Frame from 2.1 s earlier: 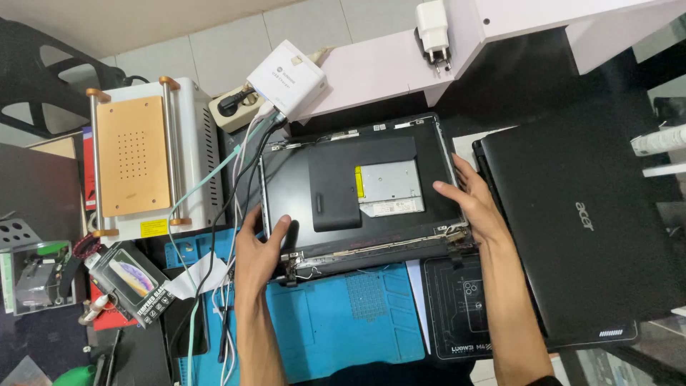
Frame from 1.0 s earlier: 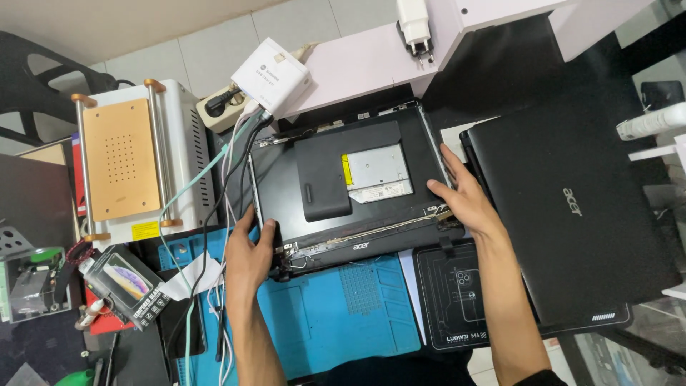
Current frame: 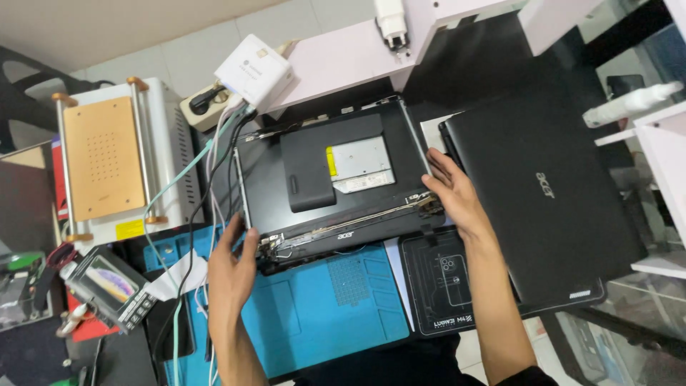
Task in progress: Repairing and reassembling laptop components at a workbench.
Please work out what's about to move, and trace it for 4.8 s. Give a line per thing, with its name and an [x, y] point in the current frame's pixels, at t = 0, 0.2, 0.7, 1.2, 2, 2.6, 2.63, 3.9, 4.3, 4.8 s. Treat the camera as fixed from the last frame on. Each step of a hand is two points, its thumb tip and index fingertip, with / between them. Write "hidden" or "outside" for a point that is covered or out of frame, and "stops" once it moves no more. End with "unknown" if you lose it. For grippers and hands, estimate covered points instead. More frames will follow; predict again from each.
black Acer laptop: [541, 187] [541, 187] [541, 187] [548, 183] [531, 187] [558, 192] [563, 194] [324, 337] [311, 327] [315, 325]
left hand: [253, 231]/[237, 214] [248, 232]/[257, 240] [522, 250]/[528, 225] [549, 140]/[561, 97] [518, 111]/[474, 90] [547, 112]/[498, 86] [548, 114]/[501, 90] [241, 370]/[232, 360] [232, 362]/[224, 359] [241, 362]/[221, 361]
right hand: [424, 178]/[430, 150] [466, 190]/[457, 178] [542, 255]/[577, 231] [571, 263]/[596, 260] [577, 257]/[580, 251] [614, 268]/[597, 259] [618, 271]/[599, 260] [399, 298]/[410, 268] [386, 286]/[385, 262] [389, 283]/[388, 258]

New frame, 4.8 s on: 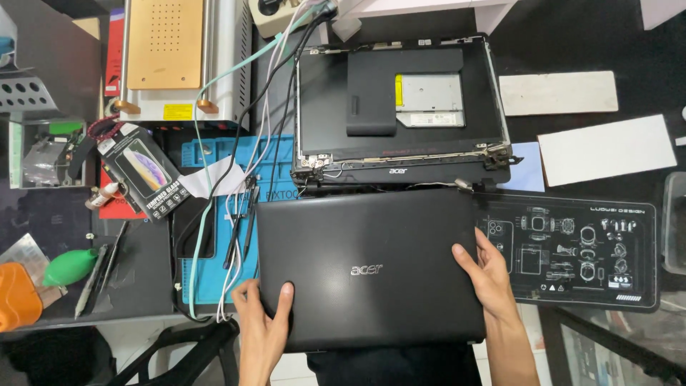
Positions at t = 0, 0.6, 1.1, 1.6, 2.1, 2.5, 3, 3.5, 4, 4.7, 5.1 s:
black Acer laptop: [368, 269] [379, 289] [594, 196] [620, 169] [618, 163] [620, 161] [625, 165] [634, 177] stops
black mat with printed phone diagrams: [557, 248] [557, 248] [557, 248] [557, 248] [557, 248] [557, 248] [557, 248] [589, 274] [561, 275] [572, 287] [574, 288]
left hand: [287, 286]/[264, 282] [274, 306]/[255, 295] [553, 80]/[504, 50] [644, 69]/[595, 58] [638, 73]/[610, 53] [633, 70]/[602, 54] [648, 70]/[618, 50] [625, 269]/[631, 240] [527, 288]/[544, 259] [533, 233]/[531, 212] [522, 219]/[534, 213]
right hand: [454, 247]/[453, 224] [488, 269]/[488, 245] outside [667, 261]/[671, 255] [650, 248]/[663, 245] [652, 249]/[663, 246] [647, 253]/[673, 254] [644, 308]/[643, 308] [665, 316]/[661, 322] [671, 308]/[677, 311] [674, 311]/[680, 315]

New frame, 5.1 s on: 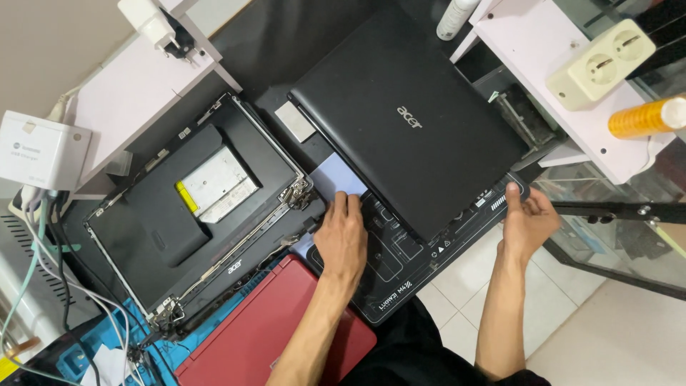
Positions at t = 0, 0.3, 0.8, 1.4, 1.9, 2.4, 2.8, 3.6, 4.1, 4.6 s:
disassembled laptop screen with stacked drive and covers: [199, 208] [199, 208] [199, 208] [199, 208] [199, 208] [199, 208] [199, 208] [208, 216] [219, 225] [308, 233]
red Acer laptop with black underside: [273, 341] [273, 341] [273, 341] [273, 341] [280, 352] [268, 351] [299, 283] stops
black mat with printed phone diagrams: [416, 242] [414, 239] [405, 236] [429, 210] stops
left hand: [349, 213]/[352, 202] [347, 213]/[351, 199] [357, 243]/[355, 207] [276, 346]/[252, 321] outside outside [119, 313]/[116, 301] [133, 282]/[131, 285] [136, 293]/[132, 289] [194, 282]/[185, 273]
right hand: [511, 187]/[517, 186] [512, 186]/[518, 186] [504, 195]/[519, 194] [293, 344]/[263, 310] [303, 306]/[285, 272] [304, 274]/[293, 254] [279, 134]/[287, 115] [262, 172]/[291, 144] [292, 187]/[309, 159] [406, 214]/[413, 191]

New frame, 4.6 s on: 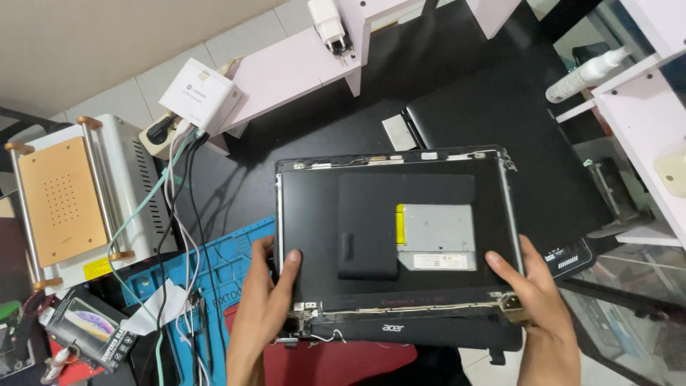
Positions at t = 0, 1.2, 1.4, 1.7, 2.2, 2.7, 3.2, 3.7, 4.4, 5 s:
disassembled laptop screen with stacked drive and covers: [397, 241] [510, 164] [509, 162] [515, 163] [520, 160] [521, 157] [517, 164] [523, 162] [532, 165] [532, 165]
black mat with printed phone diagrams: [563, 258] [563, 258] [563, 258] [563, 258] [563, 258] [563, 258] [563, 258] [563, 258] [563, 258] [516, 289]
left hand: [294, 251]/[278, 240] [472, 80]/[457, 67] [468, 79]/[457, 66] [476, 83]/[459, 65] [473, 87]/[452, 65] [474, 84]/[454, 62] [455, 71]/[432, 64] [406, 73]/[413, 89] [425, 212]/[414, 186] [420, 266]/[414, 229]
right hand: [490, 255]/[494, 236] [524, 253]/[539, 241] [524, 250]/[533, 242] [530, 251]/[534, 244] [552, 242]/[559, 241] [545, 242]/[549, 230] [550, 244]/[563, 237] [573, 253]/[565, 241] [562, 275]/[564, 264] [570, 260]/[571, 248]

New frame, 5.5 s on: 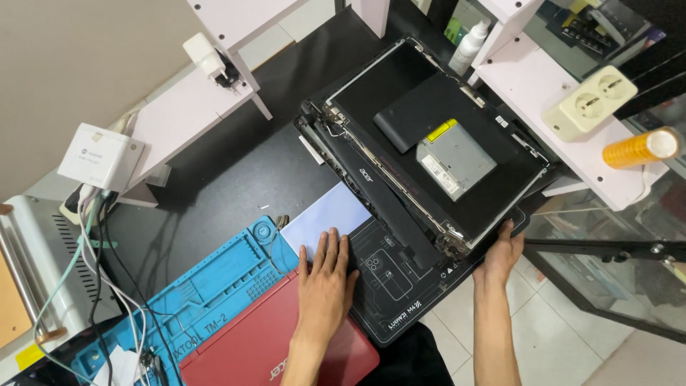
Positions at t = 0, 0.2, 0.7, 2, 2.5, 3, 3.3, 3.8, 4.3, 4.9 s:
disassembled laptop screen with stacked drive and covers: [429, 148] [429, 148] [429, 148] [429, 148] [427, 143] [422, 144] [422, 141] [427, 137] [422, 143] [387, 152]
black Acer laptop: [312, 134] [312, 134] [312, 134] [312, 134] [312, 130] [309, 134] [308, 129] [312, 128] [309, 134] [333, 183]
red Acer laptop with black underside: [275, 343] [275, 343] [275, 343] [275, 343] [275, 343] [275, 343] [275, 343] [275, 343] [275, 343] [210, 370]
black mat with printed phone diagrams: [416, 273] [416, 274] [419, 274] [409, 257] stops
left hand: [354, 271]/[341, 235] [355, 272]/[342, 236] [357, 272]/[344, 235] [332, 188]/[321, 163] [339, 172]/[329, 155] [332, 175]/[326, 155] [335, 173]/[329, 154] [334, 179]/[329, 157] [336, 189]/[327, 164] [198, 360]/[186, 348]
right hand: [511, 223]/[509, 211] [511, 223]/[508, 210] [513, 222]/[510, 210] [495, 227]/[500, 210] [492, 216]/[508, 199] [536, 207]/[563, 194] [533, 199]/[560, 183] [526, 209]/[553, 191] [493, 206]/[524, 185] [326, 275]/[321, 240]

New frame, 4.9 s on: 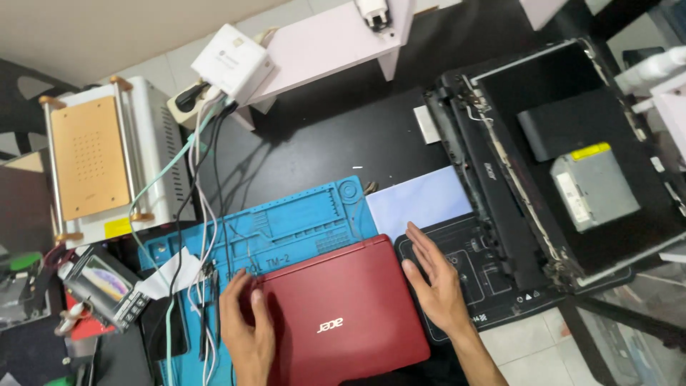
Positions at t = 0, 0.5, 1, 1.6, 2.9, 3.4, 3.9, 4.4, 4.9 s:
red Acer laptop with black underside: [332, 318] [338, 317] [328, 254] [334, 245] [308, 269] [244, 269] [328, 231] [328, 234] [326, 239]
left hand: [257, 293]/[249, 277] [239, 327]/[232, 305] [228, 264]/[221, 239] [267, 250]/[248, 229] [344, 324]/[345, 297] outside/[164, 384] [258, 264]/[244, 256] [266, 258]/[241, 262] [311, 228]/[289, 198]
right hand: [407, 263]/[412, 226] [387, 278]/[392, 240] [388, 216]/[390, 184] [381, 195]/[374, 170] [341, 211]/[340, 159] [327, 226]/[317, 208] [366, 189]/[378, 168] [363, 193]/[384, 166] [324, 232]/[315, 190]

